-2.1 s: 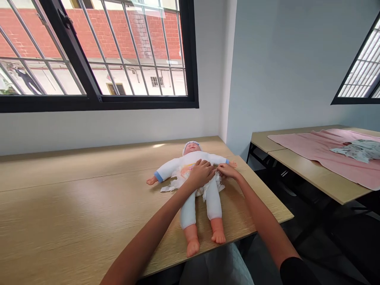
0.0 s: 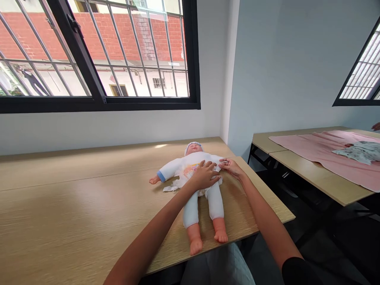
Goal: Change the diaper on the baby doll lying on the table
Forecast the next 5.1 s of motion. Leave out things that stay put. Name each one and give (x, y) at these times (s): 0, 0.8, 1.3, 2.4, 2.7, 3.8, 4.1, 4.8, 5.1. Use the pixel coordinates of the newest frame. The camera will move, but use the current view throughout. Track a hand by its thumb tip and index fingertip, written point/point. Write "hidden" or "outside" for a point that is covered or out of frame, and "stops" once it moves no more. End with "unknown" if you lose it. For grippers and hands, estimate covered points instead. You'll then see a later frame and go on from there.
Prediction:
left hand: (220, 177)/(219, 177) (218, 168)/(216, 172) (215, 167)/(215, 172) (226, 178)/(228, 183) (221, 170)/(223, 170) (219, 168)/(222, 160) (213, 166)/(218, 162) (219, 167)/(218, 164) (219, 165)/(217, 164)

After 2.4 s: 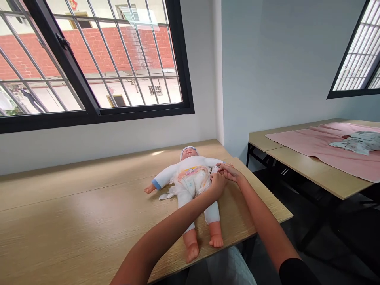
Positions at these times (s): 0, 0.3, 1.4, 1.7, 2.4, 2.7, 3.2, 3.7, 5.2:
left hand: (222, 180)/(225, 186) (216, 173)/(218, 173) (214, 171)/(216, 163) (208, 170)/(213, 165) (213, 170)/(213, 167) (214, 169)/(212, 167) (211, 168)/(212, 167) unknown
right hand: (218, 169)/(217, 166) (218, 168)/(219, 167) (218, 166)/(221, 165) (217, 168)/(220, 166) (213, 168)/(216, 168) (213, 170)/(214, 167) (216, 164)/(216, 162) (216, 167)/(216, 160) (203, 168)/(205, 159)

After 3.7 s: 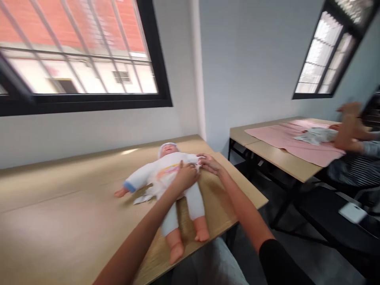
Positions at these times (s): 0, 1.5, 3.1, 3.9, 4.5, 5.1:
white printed diaper: (173, 177) (172, 182) (174, 181) (167, 185) (166, 186) (171, 184)
right hand: (197, 164)/(197, 157) (183, 166)/(185, 156) (193, 167)/(193, 172) (148, 192)/(151, 189) (140, 183)/(148, 183) (159, 147)/(145, 167)

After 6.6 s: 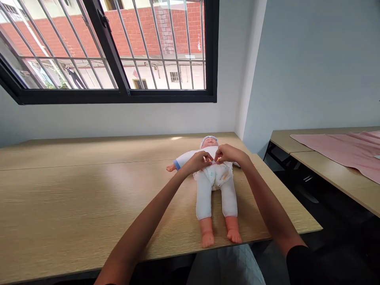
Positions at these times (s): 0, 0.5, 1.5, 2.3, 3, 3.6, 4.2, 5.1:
left hand: (211, 163)/(212, 163) (209, 162)/(213, 163) (216, 162)/(212, 165) (217, 162)/(213, 165) (217, 165)/(211, 167) (218, 164)/(211, 167) (217, 165)/(212, 168) (189, 161)/(188, 156)
right hand: (219, 163)/(216, 164) (220, 160)/(218, 161) (213, 163)/(215, 158) (214, 161)/(216, 157) (218, 161)/(218, 157) (217, 161)/(218, 157) (218, 159)/(217, 157) (232, 160)/(228, 152)

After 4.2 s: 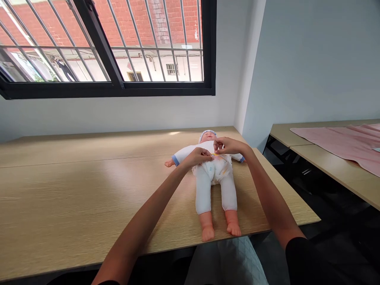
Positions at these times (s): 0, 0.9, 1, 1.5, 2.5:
left hand: (216, 160)/(211, 162) (188, 155)/(186, 151) (186, 163)/(183, 158) (176, 167)/(172, 164) (180, 159)/(179, 158)
right hand: (217, 154)/(216, 152) (231, 154)/(227, 146) (230, 161)/(227, 154) (242, 164)/(244, 161) (241, 157)/(238, 150)

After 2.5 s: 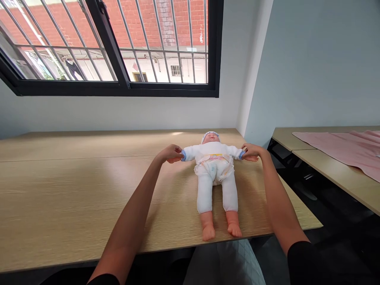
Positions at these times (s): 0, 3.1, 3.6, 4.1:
left hand: (183, 159)/(182, 157) (189, 159)/(189, 155) (192, 161)/(192, 155) (187, 164)/(191, 154)
right hand: (243, 159)/(240, 152) (233, 157)/(234, 154) (231, 151)/(233, 152) (232, 152)/(230, 153)

